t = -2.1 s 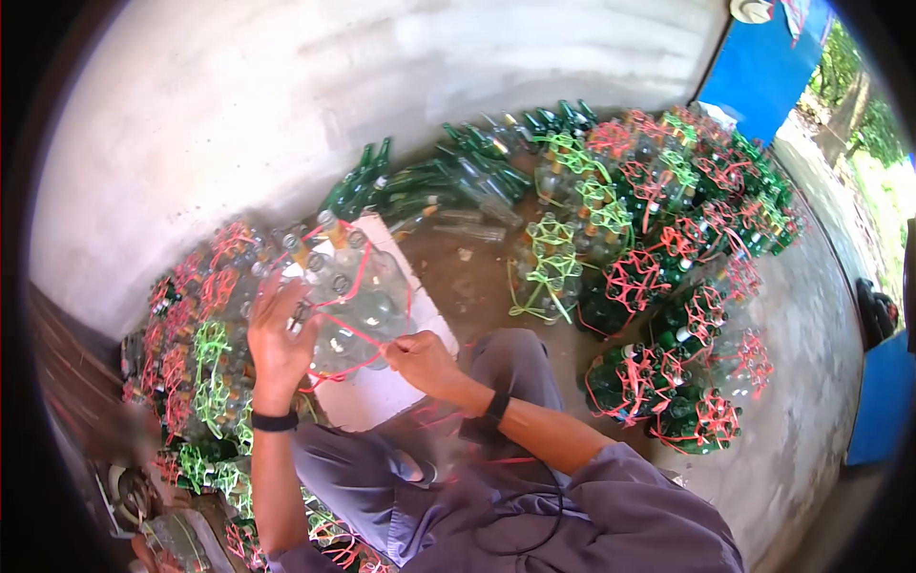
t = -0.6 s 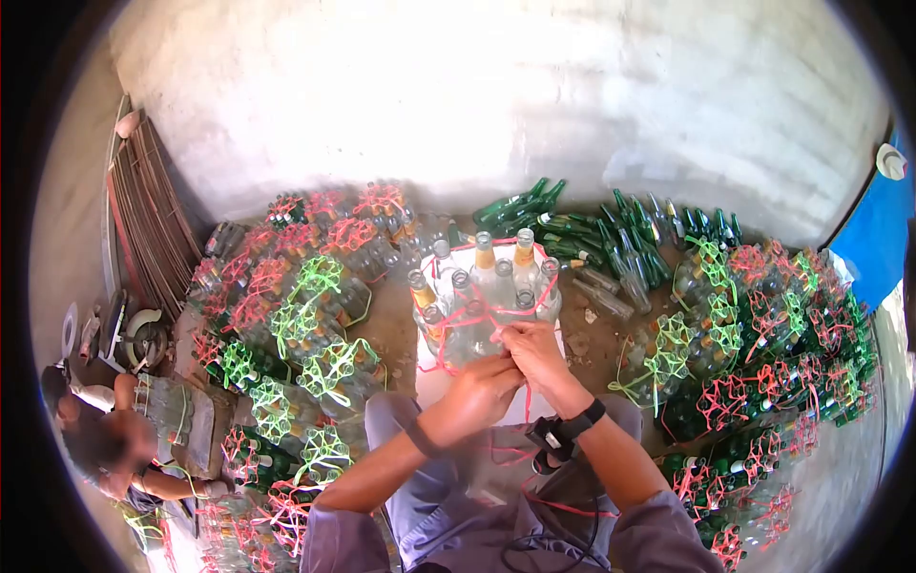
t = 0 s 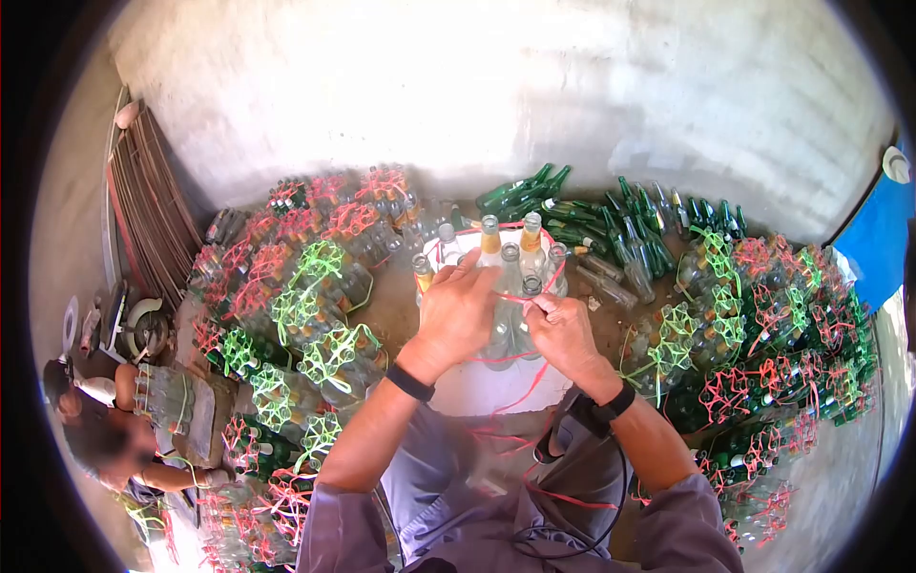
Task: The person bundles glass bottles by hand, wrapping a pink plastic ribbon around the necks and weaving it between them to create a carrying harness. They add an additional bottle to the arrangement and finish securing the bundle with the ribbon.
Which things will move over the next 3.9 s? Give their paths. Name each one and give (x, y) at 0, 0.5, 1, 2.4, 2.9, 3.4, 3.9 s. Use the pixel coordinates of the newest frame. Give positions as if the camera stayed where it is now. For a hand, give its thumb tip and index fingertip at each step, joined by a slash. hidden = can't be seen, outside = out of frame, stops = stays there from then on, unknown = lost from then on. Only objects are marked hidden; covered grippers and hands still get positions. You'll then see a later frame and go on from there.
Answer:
pink plastic ribbon: (515, 299) (530, 285) (537, 293) (533, 277) (527, 272) (527, 276) (539, 290)
left hand: (484, 297)/(497, 272) (488, 298)/(498, 278) (492, 286)/(508, 271) (503, 265)/(515, 255) (494, 245)/(505, 238) (497, 235)/(506, 236) (529, 283)/(530, 249)
right hand: (531, 306)/(526, 306) (548, 268)/(556, 274) (547, 290)/(545, 296) (541, 287)/(557, 312) (538, 280)/(544, 300) (534, 284)/(533, 295) (546, 296)/(553, 319)

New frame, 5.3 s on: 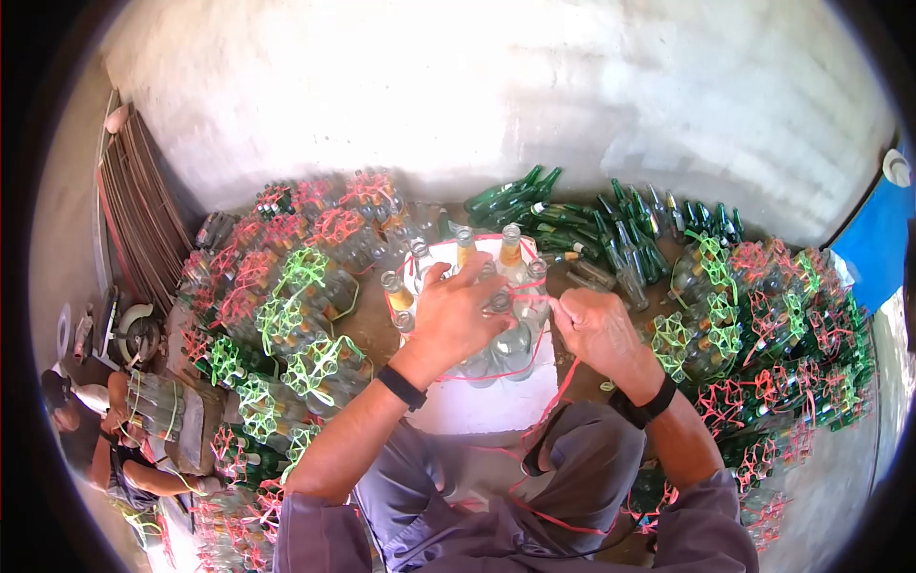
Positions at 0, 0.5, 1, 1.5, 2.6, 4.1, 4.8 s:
pink plastic ribbon: (535, 298) (533, 270) (531, 282) (519, 287) (508, 321) (500, 311) (501, 314)
left hand: (508, 327)/(504, 283) (508, 324)/(503, 284) (480, 343)/(477, 299) (433, 354)/(403, 326) (394, 306)/(403, 292) (462, 303)/(488, 280) (452, 271)/(462, 270)
right hand: (551, 305)/(573, 315) (542, 256)/(555, 259) (543, 268)/(541, 283) (543, 268)/(540, 285) (523, 323)/(522, 321) (505, 312)/(520, 339) (513, 318)/(513, 329)

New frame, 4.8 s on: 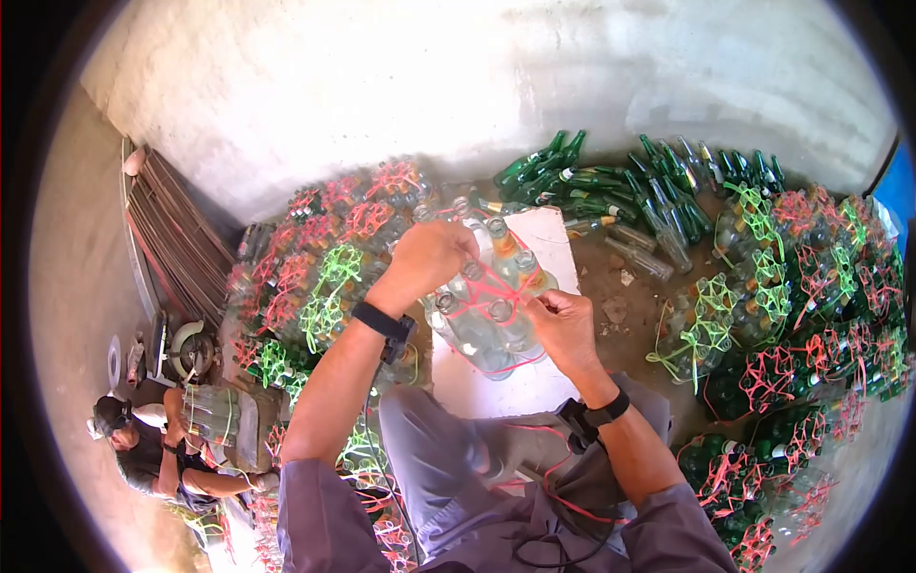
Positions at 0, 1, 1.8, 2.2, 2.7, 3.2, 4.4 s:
bundle of clear glass bottles: (482, 292) (480, 289) (464, 291) (465, 285) (477, 284) (471, 279) (476, 275)
pink plastic ribbon: (512, 295) (539, 303) (521, 254) (530, 243) (522, 278) (497, 306) (506, 288)
left hand: (458, 256)/(470, 253) (514, 312)/(507, 277) (515, 313)/(505, 281) (514, 315)/(505, 278) (488, 352)/(421, 308) (446, 328)/(422, 269) (465, 296)/(495, 278)
right hand: (524, 298)/(527, 310) (555, 310)/(574, 329) (539, 248)/(561, 248) (538, 240)/(538, 243) (540, 243)/(549, 262) (519, 286)/(526, 311) (502, 285)/(520, 306)

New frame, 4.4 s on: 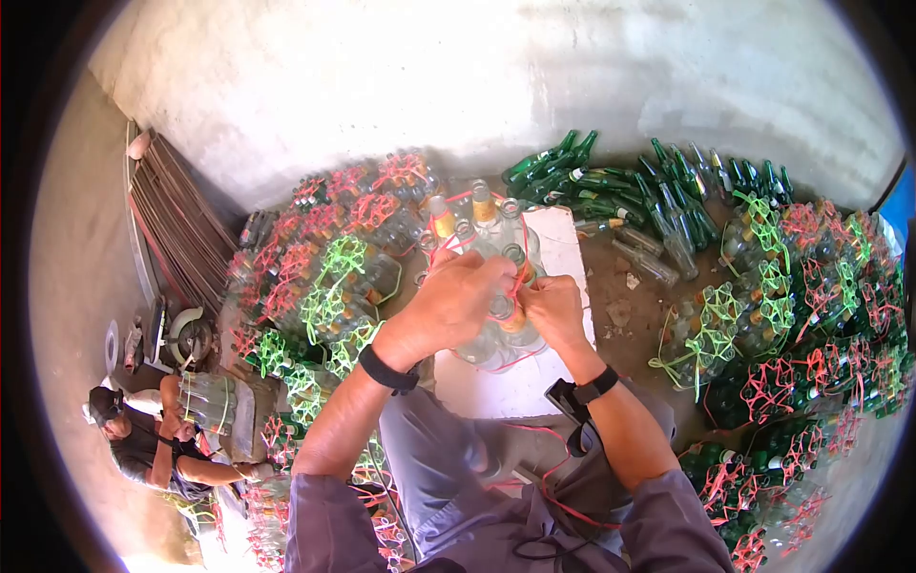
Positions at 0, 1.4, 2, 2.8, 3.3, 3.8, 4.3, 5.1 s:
pink plastic ribbon: (517, 289) (485, 289) (500, 290) (525, 296) (537, 286) (539, 270) (512, 246) (508, 286)
left hand: (476, 296)/(508, 279) (432, 284)/(442, 279) (449, 267)/(464, 262) (516, 313)/(500, 268) (518, 306)/(504, 257) (513, 311)/(499, 258) (506, 310)/(494, 270) (492, 346)/(428, 305)
right hand: (512, 285)/(529, 307) (519, 293)/(517, 298) (531, 291)/(534, 303) (549, 294)/(552, 302) (557, 287)/(563, 297) (567, 260)/(584, 269) (512, 230)/(525, 236) (532, 245)/(532, 266)

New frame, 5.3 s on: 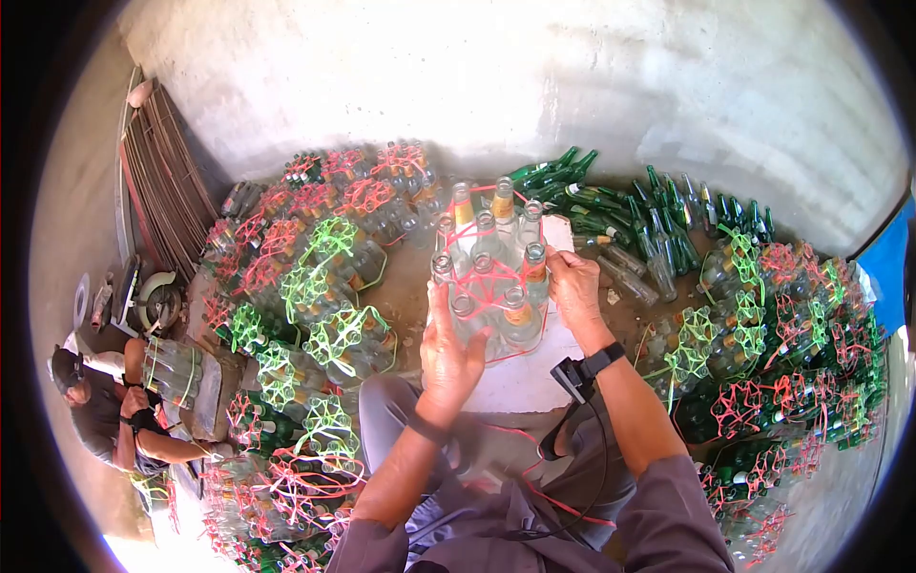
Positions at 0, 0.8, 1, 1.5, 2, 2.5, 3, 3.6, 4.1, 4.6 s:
pink plastic ribbon: (515, 284) (508, 277) (516, 271) (512, 263) (504, 264) (503, 248) (503, 250) (514, 266) (525, 280) (527, 293)
left hand: (485, 332)/(438, 284) (471, 291)/(476, 247) (504, 279)/(507, 230) (511, 287)/(510, 226) (475, 258)/(491, 239) (468, 206)/(480, 204) (472, 200)/(484, 201) (492, 212)/(494, 198) (503, 288)/(505, 227) (504, 289)/(504, 231)
right hand: (546, 250)/(545, 270) (520, 276)/(514, 281) (523, 271)/(524, 282) (514, 266)/(530, 288) (523, 271)/(545, 300) (523, 270)/(532, 296) (524, 272)/(537, 295) (537, 287)/(548, 312) (540, 297)/(553, 324) (542, 316)/(549, 342)

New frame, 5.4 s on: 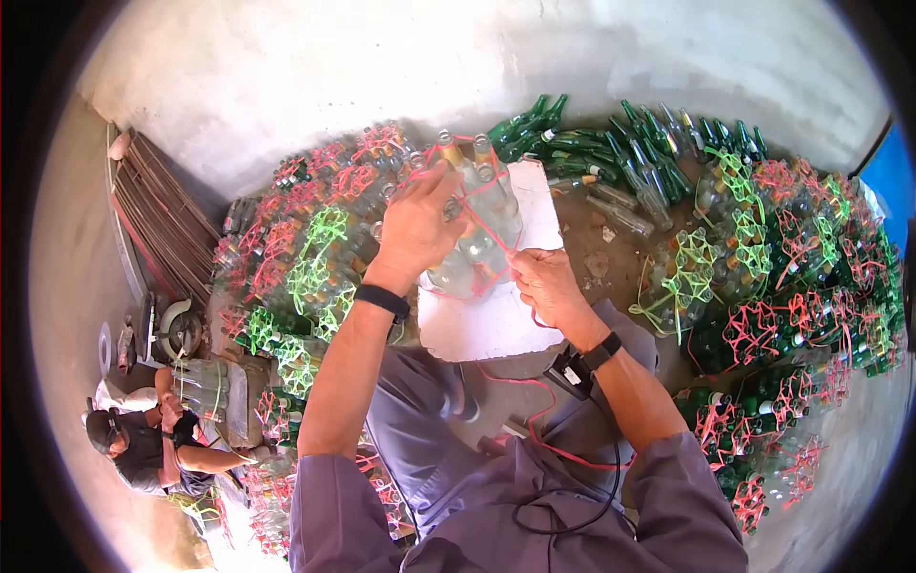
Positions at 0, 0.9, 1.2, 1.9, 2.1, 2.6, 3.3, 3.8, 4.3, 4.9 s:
bundle of clear glass bottles: (461, 219) (426, 216) (430, 218) (448, 225) (455, 224) (446, 215) (448, 214) (461, 219) (467, 231) (447, 236)
pink plastic ribbon: (494, 236) (470, 223) (460, 227) (454, 226) (454, 224) (443, 232) (444, 234) (452, 236) (450, 248) (455, 276)
left hand: (464, 224)/(459, 177) (488, 260)/(490, 249) (500, 268)/(500, 253) (499, 266)/(493, 259) (498, 264)/(493, 260) (491, 252)/(487, 249) (492, 263)/(492, 256) (497, 269)/(497, 255) (483, 289)/(481, 279) (455, 289)/(456, 291)
right hand: (511, 253)/(515, 276) (516, 262)/(529, 279) (531, 257)/(545, 276) (530, 221)/(525, 224) (537, 229)/(528, 214) (512, 230)/(509, 208) (512, 185)/(507, 184) (524, 185)/(523, 182) (555, 241)/(550, 232) (551, 212)/(540, 226)

